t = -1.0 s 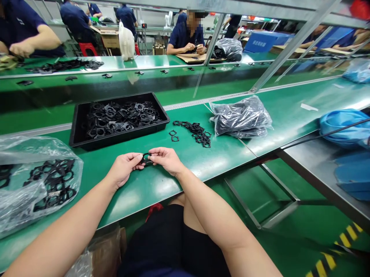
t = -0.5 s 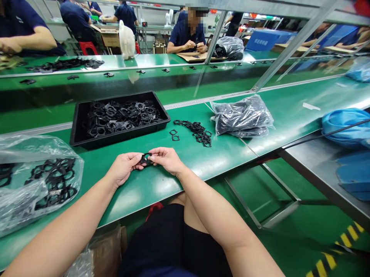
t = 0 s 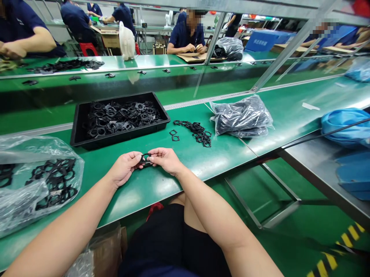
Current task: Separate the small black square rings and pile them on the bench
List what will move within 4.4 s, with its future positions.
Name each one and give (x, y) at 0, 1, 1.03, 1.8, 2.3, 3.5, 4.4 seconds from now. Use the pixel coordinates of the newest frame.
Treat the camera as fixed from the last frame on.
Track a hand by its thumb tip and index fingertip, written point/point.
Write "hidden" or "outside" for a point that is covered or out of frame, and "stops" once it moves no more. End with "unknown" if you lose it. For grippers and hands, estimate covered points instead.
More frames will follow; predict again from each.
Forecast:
left hand: (144, 156)/(144, 158) (144, 157)/(145, 155) (144, 158)/(144, 155) (148, 161)/(149, 159) (146, 157)/(150, 161) (149, 162)/(150, 167) (146, 160)/(148, 158)
right hand: (148, 160)/(148, 154) (148, 159)/(149, 152) (148, 159)/(149, 152) (151, 154)/(149, 152) (150, 157)/(147, 157) (151, 158)/(151, 161) (150, 156)/(151, 158)

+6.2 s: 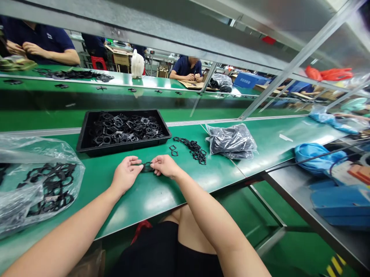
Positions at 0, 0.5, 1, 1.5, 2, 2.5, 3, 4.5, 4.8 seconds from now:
black plastic frame with ring: (147, 167) (147, 153) (147, 153) (144, 154) hidden hidden hidden hidden hidden
black plastic frame: hidden hidden hidden hidden hidden (67, 168) (93, 158) (144, 163) (143, 165)
small black square ring: (174, 153) (173, 153) (173, 153) (174, 153) (174, 154) (177, 153) (175, 155) (150, 162) (145, 164)
cardboard box with clear plastic liner: (90, 263) (90, 263) (90, 263) (90, 263) (90, 263) (90, 263) (90, 263) (90, 263) outside
left hand: (144, 166)/(137, 160) (139, 162)/(135, 159) (148, 163)/(144, 155) (152, 158)/(148, 152) (103, 144)/(97, 143) (75, 169)/(70, 163) (94, 155)/(97, 157) (139, 233)/(142, 227) outside
right hand: (148, 163)/(152, 162) (170, 153)/(172, 150) (173, 154)/(171, 152) (174, 154)/(173, 153) (173, 154)/(175, 154) (175, 152)/(174, 153) (176, 154)/(174, 149) (146, 163)/(148, 160) (145, 164)/(147, 160)

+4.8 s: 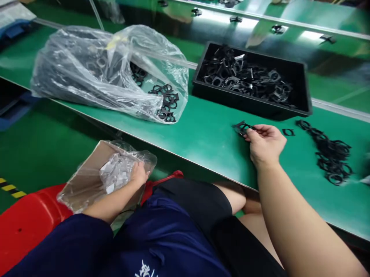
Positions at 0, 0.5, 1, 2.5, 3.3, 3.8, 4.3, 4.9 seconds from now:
black plastic frame: (242, 129) (240, 130) (239, 131) (238, 129) (254, 132) (249, 117) (247, 116) (251, 118)
small black square ring: (250, 129) (247, 129) (246, 129) (244, 128) (258, 130) (256, 115) (251, 117) (255, 119)
cardboard box with clear plastic liner: (107, 178) (113, 174) (140, 157) (137, 160) (186, 168) stops
left hand: (150, 172)/(146, 166) (156, 182)/(155, 177) (152, 179)/(153, 177) (148, 182)/(151, 180) (247, 139)/(262, 124) (251, 123)/(253, 112) (249, 121)/(249, 112) (252, 125)/(255, 114)
right hand: (247, 129)/(253, 126) (244, 130)/(251, 126) (242, 130)/(251, 127) (242, 130)/(249, 128) (256, 129)/(264, 125) (262, 115)/(257, 115) (257, 117)/(252, 115) (264, 119)/(259, 112)

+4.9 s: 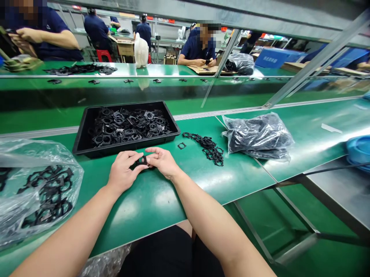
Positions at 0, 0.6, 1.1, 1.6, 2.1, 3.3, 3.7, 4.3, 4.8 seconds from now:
left hand: (145, 165)/(143, 155) (146, 164)/(144, 155) (140, 157)/(141, 156) (140, 156)/(139, 159) (139, 157)/(136, 154) (141, 157)/(145, 162) (143, 161)/(147, 156) (145, 163)/(149, 159) (143, 161)/(146, 154)
right hand: (145, 160)/(146, 151) (144, 161)/(144, 153) (145, 161)/(146, 155) (144, 163)/(145, 156) (143, 165)/(144, 158) (146, 159)/(146, 155) (147, 158)/(145, 158) (149, 159)/(149, 162) (147, 156)/(150, 153)

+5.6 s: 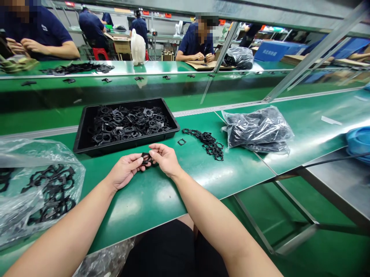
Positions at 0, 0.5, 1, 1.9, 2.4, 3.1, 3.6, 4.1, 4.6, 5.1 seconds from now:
black plastic frame: (147, 158) (143, 155) (147, 155) (144, 156) (146, 156) (144, 159) (161, 128) hidden hidden hidden
black plastic frame: hidden hidden hidden hidden hidden hidden hidden hidden (58, 181) (113, 172)
small black square ring: (182, 142) (182, 142) (182, 142) (182, 142) (182, 142) (182, 142) (179, 142) (178, 143) (181, 143) (167, 158)
left hand: (144, 159)/(149, 156) (143, 156)/(143, 151) (146, 159)/(144, 151) (145, 160)/(147, 155) (144, 160)/(143, 151) (144, 157)/(135, 155) (135, 151)/(132, 148) (138, 158)/(136, 155) (71, 183)/(65, 177) (124, 177)/(120, 162)
right hand: (147, 152)/(147, 147) (145, 155)/(148, 155) (149, 151)/(148, 151) (149, 153)/(150, 153) (147, 153)/(150, 147) (145, 158)/(149, 158) (162, 123)/(166, 121) (177, 142)/(180, 142) (183, 141)/(182, 139) (169, 156)/(168, 152)

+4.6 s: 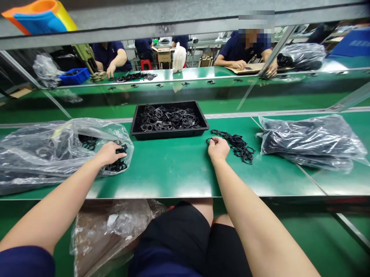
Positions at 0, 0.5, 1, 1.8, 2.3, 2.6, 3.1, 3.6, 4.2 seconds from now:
black plastic frame: (120, 151) (156, 149) (173, 145) (176, 147) stops
small black square ring: (209, 141) (195, 149) (176, 145) stops
left hand: (127, 154)/(123, 150) (163, 155)/(160, 145) (179, 150)/(176, 142) (180, 151)/(178, 144) (181, 151)/(179, 143) (181, 151)/(177, 141) (178, 144)/(175, 145) (176, 143)/(174, 146) (176, 142)/(174, 142)
right hand: (211, 140)/(211, 138) (197, 149)/(197, 147) (178, 145)/(178, 143) (179, 148)/(179, 142) (181, 146)/(181, 141) (180, 146)/(180, 142) stops

